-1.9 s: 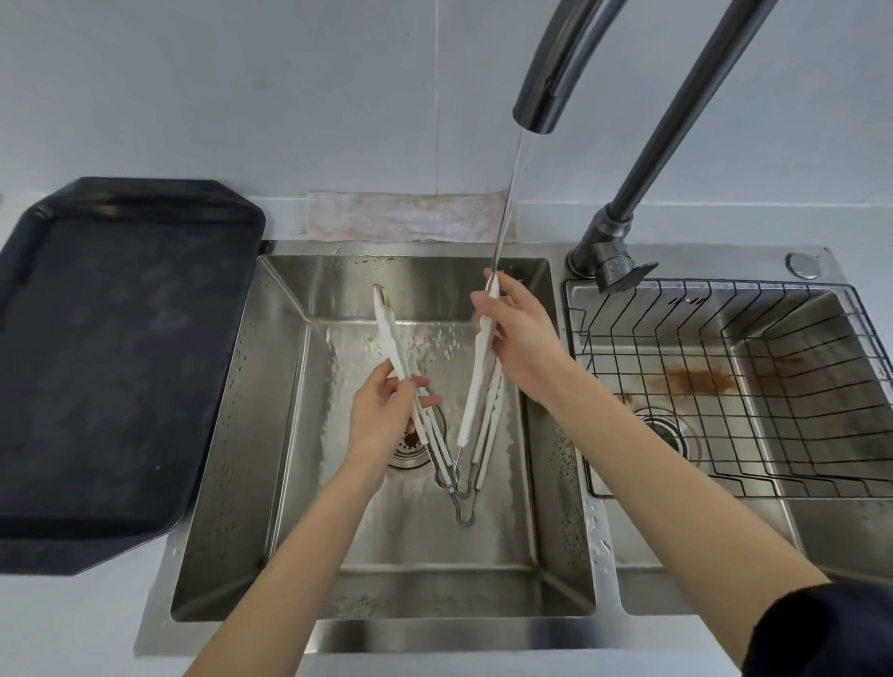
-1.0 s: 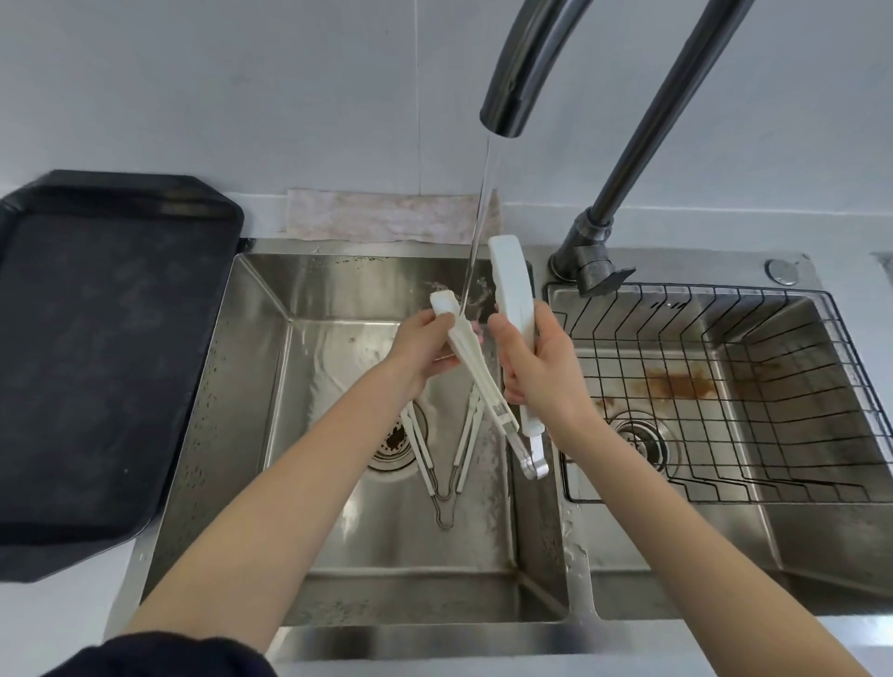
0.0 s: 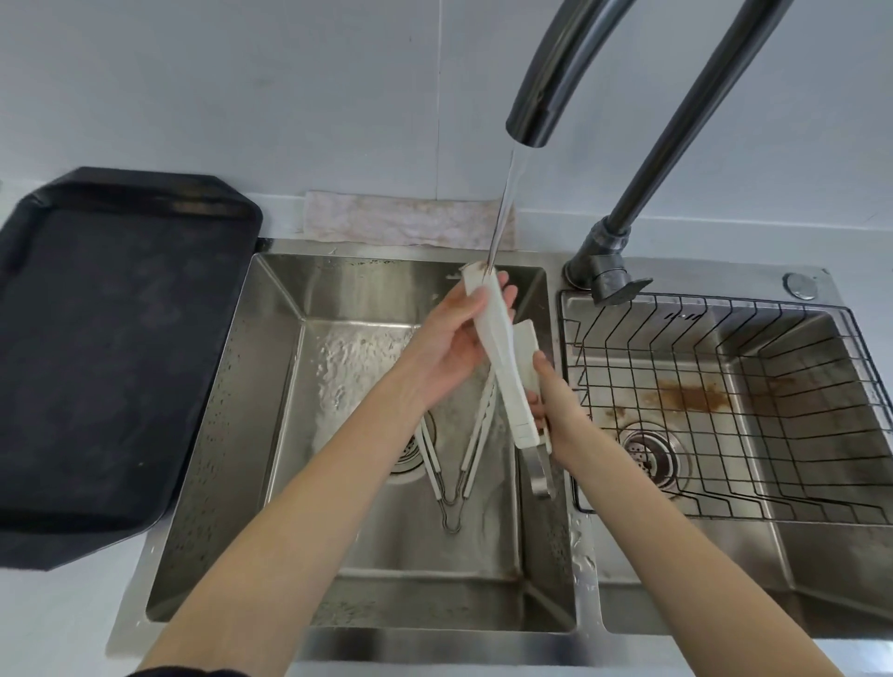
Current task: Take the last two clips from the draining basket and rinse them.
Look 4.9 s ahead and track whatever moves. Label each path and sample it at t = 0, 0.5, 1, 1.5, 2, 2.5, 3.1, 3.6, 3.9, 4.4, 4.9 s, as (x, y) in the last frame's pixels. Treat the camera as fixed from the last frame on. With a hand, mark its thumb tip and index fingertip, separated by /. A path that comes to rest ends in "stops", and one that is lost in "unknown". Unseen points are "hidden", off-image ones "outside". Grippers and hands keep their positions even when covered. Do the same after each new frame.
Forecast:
white tongs: (516, 377) (508, 398) (518, 387) (524, 357) (502, 339) (475, 357) (453, 455) (451, 478) (450, 481) (446, 484) (430, 471)
nested pair of white tongs: (453, 449) (453, 449) (453, 449) (453, 449) (453, 449) (453, 449) (453, 449) (453, 449) (453, 449) (451, 434) (434, 419)
left hand: (490, 292)/(499, 273) (460, 270)/(478, 305) (468, 309)/(468, 286) (468, 290)/(477, 319) (497, 305)/(506, 299) (443, 355)/(438, 332) (415, 434)/(415, 429) (420, 455)/(418, 441) (425, 444)/(413, 440) (442, 443)/(406, 437) (423, 433)/(418, 435)
right hand: (535, 350)/(512, 380) (538, 355)/(510, 360) (553, 328)/(536, 339) (512, 317)/(541, 271) (472, 320)/(490, 264) (505, 314)/(501, 315) (492, 414)/(484, 422) (488, 440)/(491, 446) (481, 435)/(502, 434) (460, 445)/(499, 430) (446, 426)/(469, 415)

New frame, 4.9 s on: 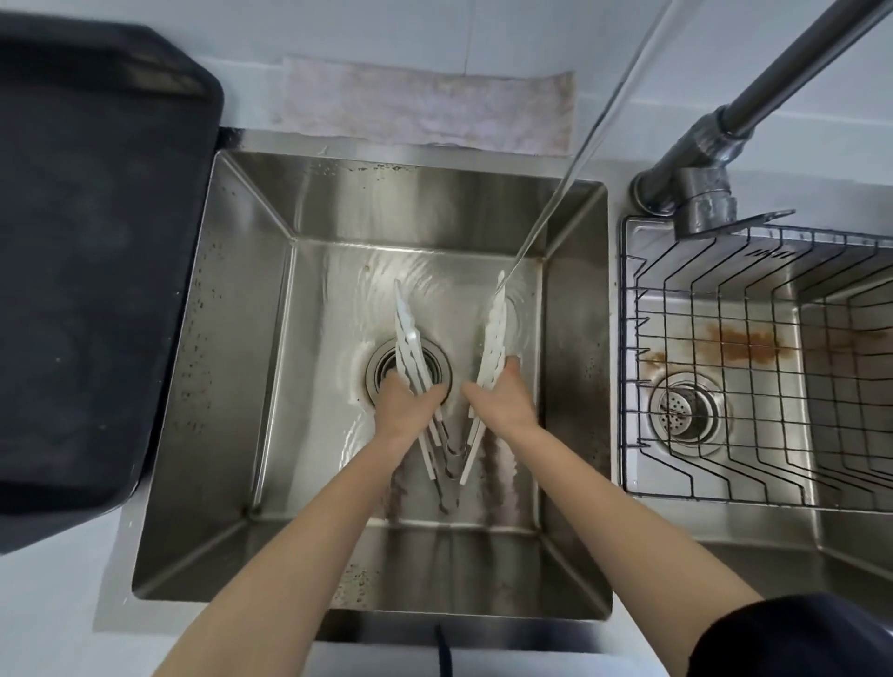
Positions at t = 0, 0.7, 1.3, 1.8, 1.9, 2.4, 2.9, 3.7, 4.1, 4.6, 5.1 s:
white tongs: (448, 426) (466, 369) (464, 378) (478, 366) (485, 359) (513, 343) (550, 334) (490, 381) (497, 384) (504, 361) (508, 354)
nested pair of white tongs: (452, 366) (467, 270) (473, 288) (490, 276) (497, 273) (552, 246) (597, 259) (502, 298) (505, 299) (507, 273) (511, 269)
left hand: (440, 383)/(434, 387) (452, 288)/(454, 283) (439, 289)/(450, 271) (457, 283)/(462, 253) (466, 279)/(469, 248) (562, 245)/(551, 243) (582, 293)/(590, 272) (480, 292)/(475, 266) (479, 297)/(480, 272) (477, 269)/(482, 243) (480, 265)/(485, 239)
right hand: (467, 377)/(492, 363) (489, 302)/(493, 277) (533, 152)/(552, 122) (575, 173)/(547, 213) (572, 195)/(550, 219) (550, 273)/(559, 270) (580, 255)/(590, 257) (538, 283)/(547, 271) (540, 270)/(556, 265) (745, 241)/(785, 209) (750, 198)/(742, 176)

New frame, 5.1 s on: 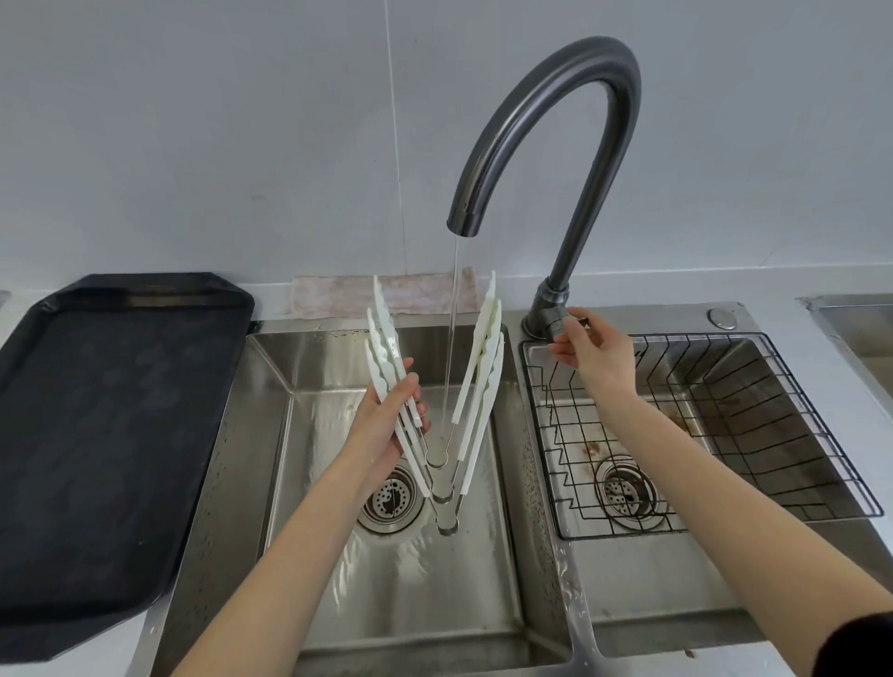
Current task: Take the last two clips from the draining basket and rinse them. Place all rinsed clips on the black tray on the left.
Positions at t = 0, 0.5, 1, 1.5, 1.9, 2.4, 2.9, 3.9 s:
white tongs: (441, 427) (431, 431) (431, 450) (403, 466) (276, 469) (150, 435) (158, 424) (159, 408)
nested pair of white tongs: (438, 377) (428, 380) (428, 397) (400, 413) (281, 413) (162, 386) (168, 379) (166, 369)
left hand: (418, 376)/(418, 360) (411, 380)/(407, 363) (415, 412)/(411, 391) (383, 421)/(377, 411) (258, 411)/(254, 414) (141, 384)/(136, 377) (145, 387)/(134, 385) (115, 373)/(115, 338)
right hand: (565, 319)/(564, 309) (544, 317)/(576, 315) (447, 422)/(442, 416) (419, 427)/(423, 444) (299, 422)/(307, 434) (182, 395)/(231, 379) (172, 389)/(213, 371) (179, 389)/(195, 341)

